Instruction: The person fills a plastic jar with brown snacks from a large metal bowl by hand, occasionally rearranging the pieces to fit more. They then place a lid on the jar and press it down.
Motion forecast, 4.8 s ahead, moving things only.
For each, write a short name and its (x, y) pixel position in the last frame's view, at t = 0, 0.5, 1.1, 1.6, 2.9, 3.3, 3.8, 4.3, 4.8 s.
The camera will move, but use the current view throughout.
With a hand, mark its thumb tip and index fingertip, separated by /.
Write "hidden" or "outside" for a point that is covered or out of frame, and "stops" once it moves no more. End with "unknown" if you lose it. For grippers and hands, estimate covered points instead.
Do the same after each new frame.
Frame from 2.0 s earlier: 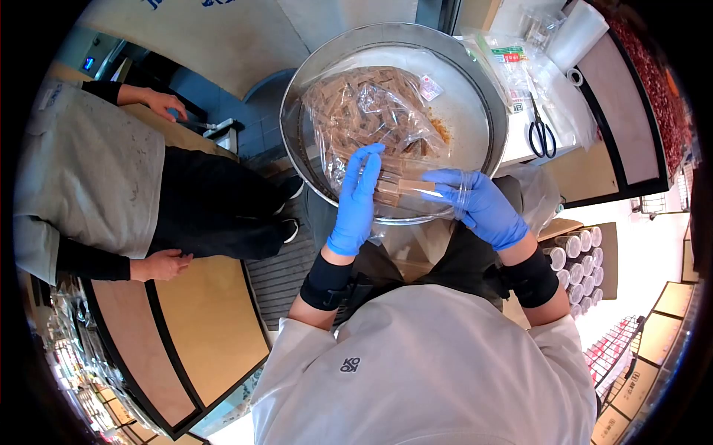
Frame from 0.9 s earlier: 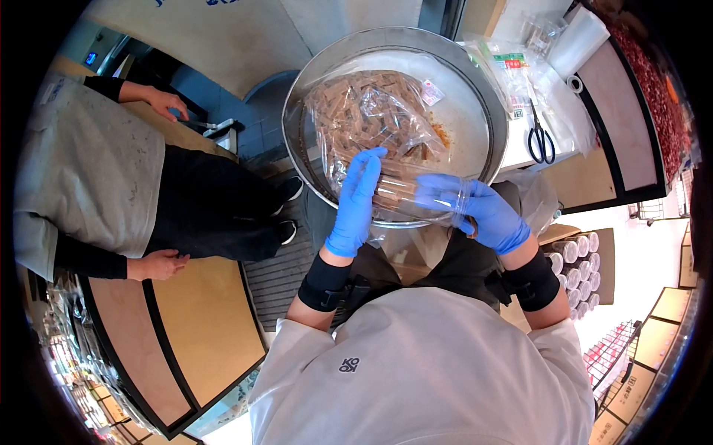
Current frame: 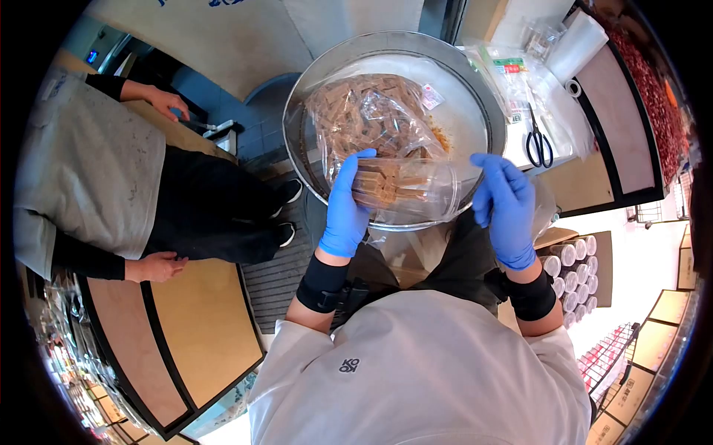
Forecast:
clear plastic jar: (405, 187) (373, 187) (395, 176) (376, 165) (413, 187) (427, 194) (433, 196) (424, 196) (417, 190)
brown snack stick: (489, 209) (476, 193) (473, 211) (481, 200) (449, 190) hidden hidden hidden hidden
left hand: (351, 158)/(369, 149) (329, 163)/(365, 150) (341, 157)/(373, 149) (334, 150)/(363, 139) (362, 144)/(387, 154) (377, 153)/(397, 158) (387, 157)/(405, 160) (375, 157)/(397, 163) (369, 158)/(388, 156)
right hand: (485, 164)/(469, 159) (482, 174)/(468, 151) (463, 196)/(457, 176) (477, 177)/(472, 160) (467, 187)/(462, 177) (471, 201)/(442, 185) (486, 210)/(440, 186) (468, 200)/(429, 182) (461, 205)/(439, 187)

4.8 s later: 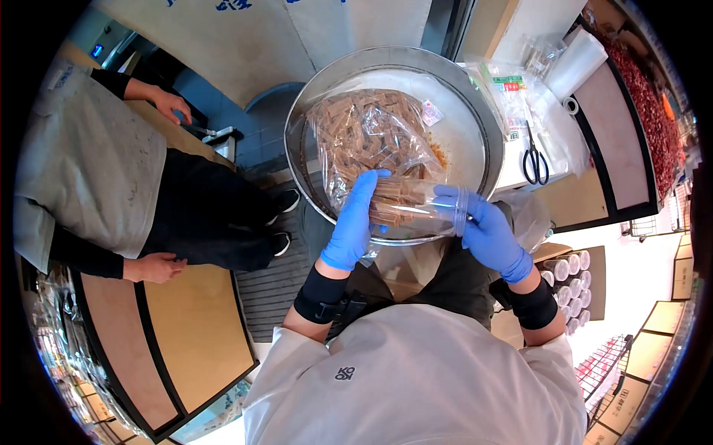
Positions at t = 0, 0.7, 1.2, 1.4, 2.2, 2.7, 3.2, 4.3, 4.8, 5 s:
clear plastic jar: (416, 206) (419, 216) (424, 219) (422, 219) (426, 208) (424, 208) (427, 209) (419, 201) stops
left hand: (370, 173)/(387, 172) (377, 174)/(396, 176) (383, 176)/(404, 178) (382, 175)/(404, 178) (387, 167)/(412, 174) (383, 169)/(406, 172) (385, 169)/(409, 173) (375, 165)/(398, 166) stops
right hand: (458, 222)/(437, 204) (461, 241)/(427, 219) (466, 246)/(427, 209) (465, 254)/(425, 208) (467, 237)/(428, 189) (460, 238)/(420, 193) (467, 236)/(428, 186) (455, 230)/(422, 181) (458, 225)/(432, 186) (454, 226)/(427, 186)

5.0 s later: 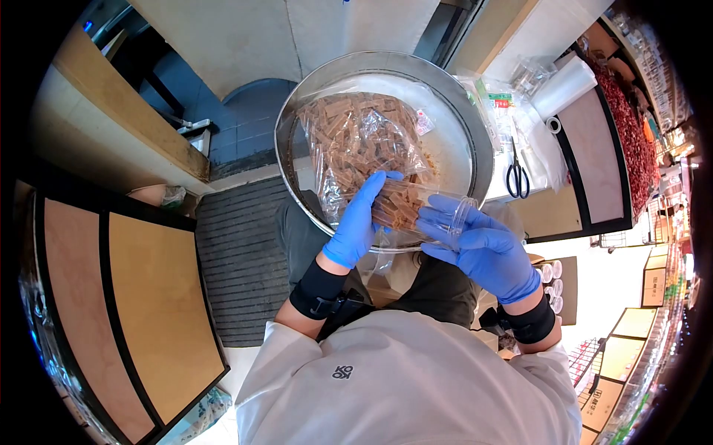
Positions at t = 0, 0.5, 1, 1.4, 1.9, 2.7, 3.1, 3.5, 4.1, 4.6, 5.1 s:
clear plastic jar: (419, 212) (421, 211) (383, 187) (371, 228) (388, 202) (412, 210) (417, 208) (423, 208) stops
left hand: (378, 172)/(400, 173) (376, 172)/(401, 175) (340, 170)/(368, 156) (331, 171)/(373, 170) (344, 170)/(375, 167) (373, 169)/(399, 175) (379, 172)/(398, 178) stops
right hand: (464, 239)/(433, 198) (466, 248)/(436, 189) (458, 208)/(453, 183) (422, 206)/(419, 188) (408, 202)/(406, 190) (448, 222)/(453, 204) (441, 219)/(438, 197) (442, 216)/(436, 199) (442, 219)/(441, 202) (441, 218)/(441, 202) (444, 212)/(442, 200)

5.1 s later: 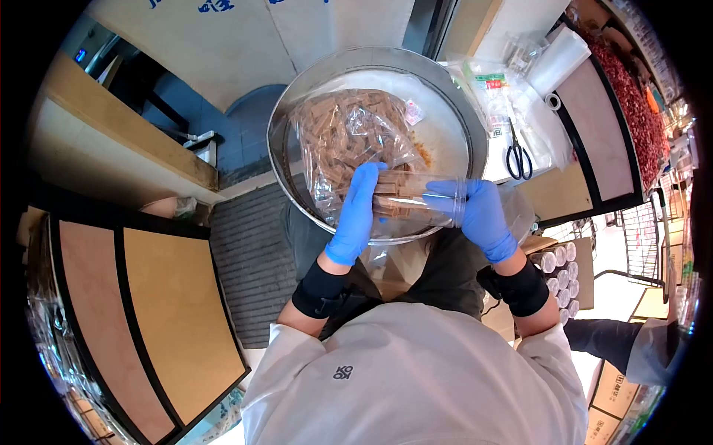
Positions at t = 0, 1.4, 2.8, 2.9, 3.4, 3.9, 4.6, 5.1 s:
right hand: (431, 199)/(430, 188) (429, 213)/(426, 197) (430, 214)/(424, 202) (430, 214)/(424, 203) (429, 218)/(423, 203) (455, 243)/(428, 220) (471, 202)/(455, 199) (479, 173)/(436, 199)

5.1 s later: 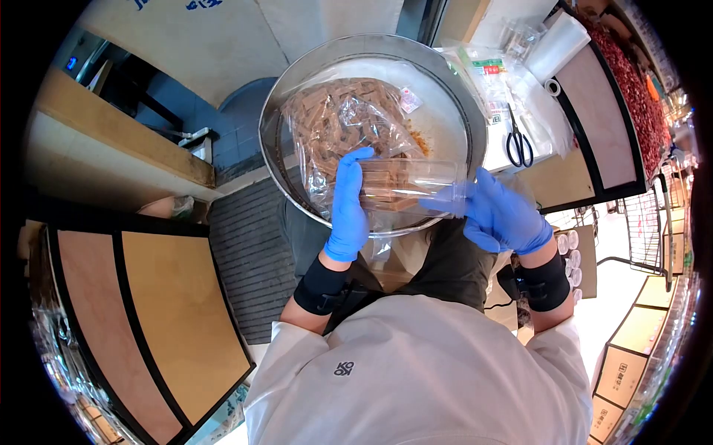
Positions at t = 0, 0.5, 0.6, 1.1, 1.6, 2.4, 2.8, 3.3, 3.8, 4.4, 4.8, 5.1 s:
clear plastic jar: (412, 187) (414, 191) (413, 191) (416, 192) (427, 202) (435, 207) (435, 212) (418, 200) (430, 206) (418, 207) stops
left hand: (352, 162)/(369, 148) (357, 163)/(373, 151) (357, 162)/(375, 152) (366, 159)/(385, 156) (376, 165)/(393, 158) (403, 213)/(398, 167) (415, 226)/(411, 169) (406, 209)/(386, 162) (407, 213)/(408, 166) (393, 214)/(392, 167) (389, 208)/(399, 166) (391, 209)/(404, 169)
right hand: (479, 163)/(434, 190) (470, 174)/(429, 202) (475, 170)/(432, 198) (489, 172)/(433, 189) (495, 185)/(439, 199) (481, 227)/(447, 208) (459, 256)/(434, 235) (440, 265)/(427, 224) (461, 266)/(432, 217) (460, 268)/(422, 221) (450, 266)/(413, 215) (453, 272)/(413, 214)

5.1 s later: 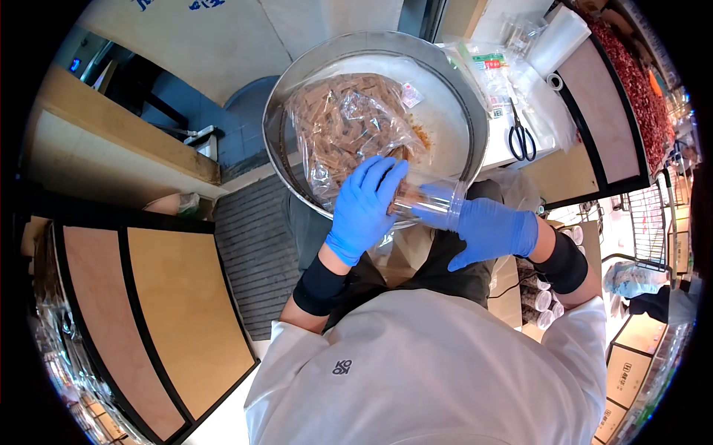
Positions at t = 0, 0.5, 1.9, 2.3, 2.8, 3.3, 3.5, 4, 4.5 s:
clear plastic jar: (423, 198) (420, 197) (420, 201) (421, 201) (381, 175) (343, 159) (353, 164) (378, 173) (379, 173)
left hand: (393, 201)/(404, 160) (396, 203)/(399, 157) (393, 207)/(399, 162) (393, 208)/(402, 163) (369, 196)/(345, 147) (356, 180)/(314, 148) (362, 182)/(320, 149) (375, 194)/(345, 151) (369, 193)/(344, 150)
right hand: (454, 264)/(413, 204) (466, 227)/(438, 207) (462, 229)/(426, 200) (464, 231)/(425, 203) (463, 190)/(448, 169) (394, 161)/(373, 138) (390, 150)/(372, 121) (374, 155)/(369, 149) (394, 151)/(389, 144)

